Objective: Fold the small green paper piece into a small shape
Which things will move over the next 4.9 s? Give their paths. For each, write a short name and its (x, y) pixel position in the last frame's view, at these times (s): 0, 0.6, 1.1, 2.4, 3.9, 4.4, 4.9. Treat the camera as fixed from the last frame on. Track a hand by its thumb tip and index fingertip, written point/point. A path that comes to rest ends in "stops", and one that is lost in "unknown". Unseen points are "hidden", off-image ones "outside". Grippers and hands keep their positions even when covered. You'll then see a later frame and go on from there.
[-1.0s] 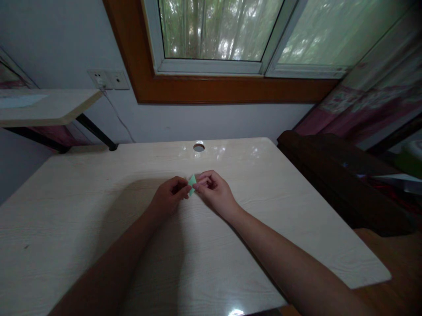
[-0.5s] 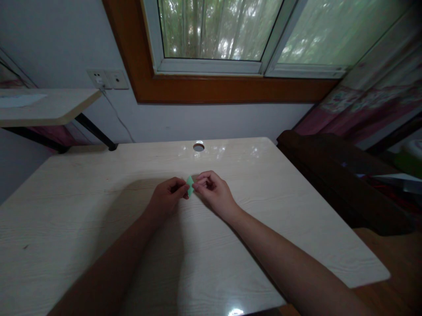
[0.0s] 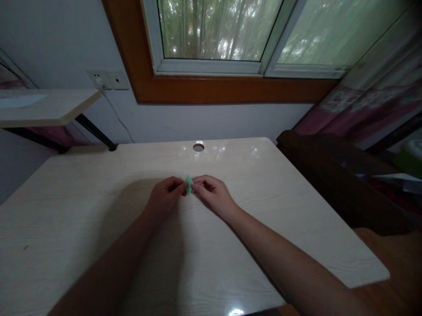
left hand: (187, 185)/(186, 190) (189, 188)/(188, 189) (186, 187)/(188, 189) (192, 194)/(190, 200) (191, 191)/(190, 202) stops
right hand: (193, 186)/(192, 186) (194, 187)/(193, 188) (194, 186)/(194, 188) (191, 189)/(192, 189) (193, 190)/(194, 191) stops

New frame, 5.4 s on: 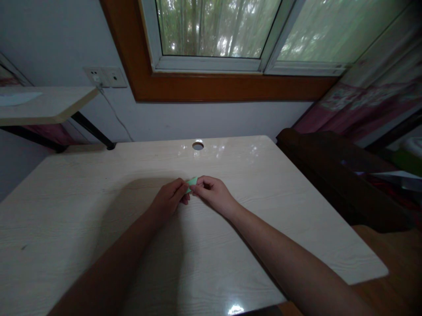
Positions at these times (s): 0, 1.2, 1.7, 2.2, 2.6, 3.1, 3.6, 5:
small green folded paper: (191, 183) (193, 180) (188, 185) (188, 187) (190, 197) (193, 186) stops
left hand: (189, 185)/(188, 196) (186, 183)/(185, 176) (183, 187)/(186, 181) (187, 186)/(179, 181) (190, 191)/(185, 184) (193, 192)/(189, 190) (186, 184)/(186, 189) (190, 188)/(185, 187)
right hand: (192, 187)/(194, 191) (200, 182)/(197, 182) (197, 186)/(193, 188) (198, 184)/(194, 184) (194, 186)/(193, 189) (199, 181)/(197, 183) (197, 182)/(196, 183) (196, 183)/(193, 186)

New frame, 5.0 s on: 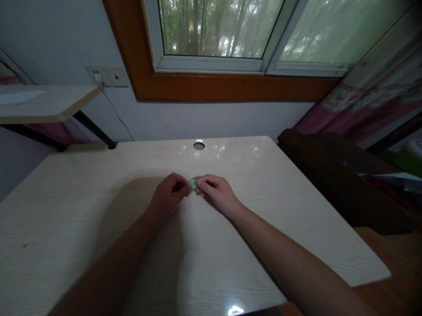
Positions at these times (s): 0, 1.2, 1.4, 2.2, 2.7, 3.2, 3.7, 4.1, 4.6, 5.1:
left hand: (190, 188)/(186, 187) (191, 189)/(188, 188) (188, 184)/(187, 188) (181, 177)/(185, 185) (174, 171)/(179, 183) (183, 180)/(184, 186) (185, 180)/(184, 188) (186, 180)/(185, 184) (189, 187)/(186, 191) (191, 188)/(186, 188)
right hand: (197, 183)/(194, 186) (198, 181)/(193, 186) (195, 184)/(191, 188) (196, 186)/(194, 190) (199, 182)/(197, 183) (194, 193)/(190, 191) (194, 188)/(192, 191) (195, 187)/(193, 193) (192, 194)/(192, 199) (192, 195)/(192, 198)

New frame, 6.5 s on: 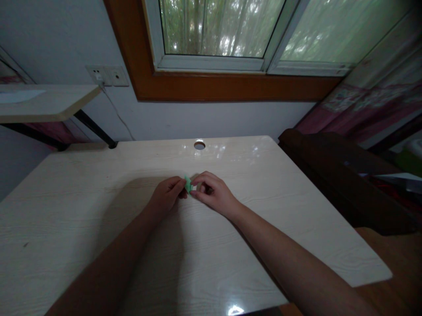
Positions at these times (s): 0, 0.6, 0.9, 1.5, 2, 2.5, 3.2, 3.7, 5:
left hand: (186, 181)/(185, 194) (188, 183)/(187, 194) (189, 183)/(188, 193) (190, 187)/(188, 190) (190, 187)/(188, 192) (190, 188)/(188, 193) (187, 187)/(185, 192) stops
right hand: (193, 193)/(192, 187) (195, 191)/(196, 192) (193, 190)/(195, 191) (196, 186)/(197, 172) (194, 189)/(195, 191) (195, 189)/(197, 192) (197, 187)/(198, 189) (199, 184)/(200, 186) (196, 187)/(194, 180)

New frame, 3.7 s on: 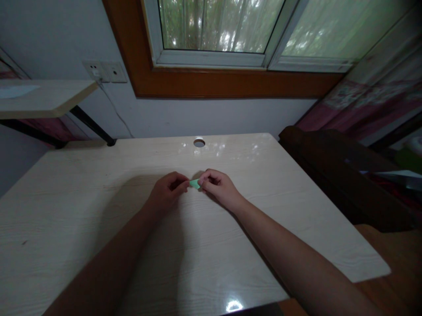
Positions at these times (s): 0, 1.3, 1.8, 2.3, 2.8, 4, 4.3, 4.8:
right hand: (199, 182)/(200, 184) (196, 184)/(194, 178) (194, 187)/(192, 182) (196, 187)/(198, 181) (199, 185)/(201, 176) (201, 179)/(202, 168) (199, 183)/(197, 173) (198, 184)/(196, 174)

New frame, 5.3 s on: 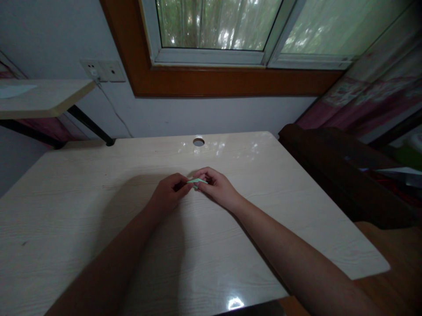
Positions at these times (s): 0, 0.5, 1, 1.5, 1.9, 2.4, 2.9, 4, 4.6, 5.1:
left hand: (192, 185)/(189, 188) (192, 188)/(190, 189) (197, 193)/(190, 178) (190, 188)/(189, 176) (188, 184)/(185, 173) (189, 184)/(186, 181) stops

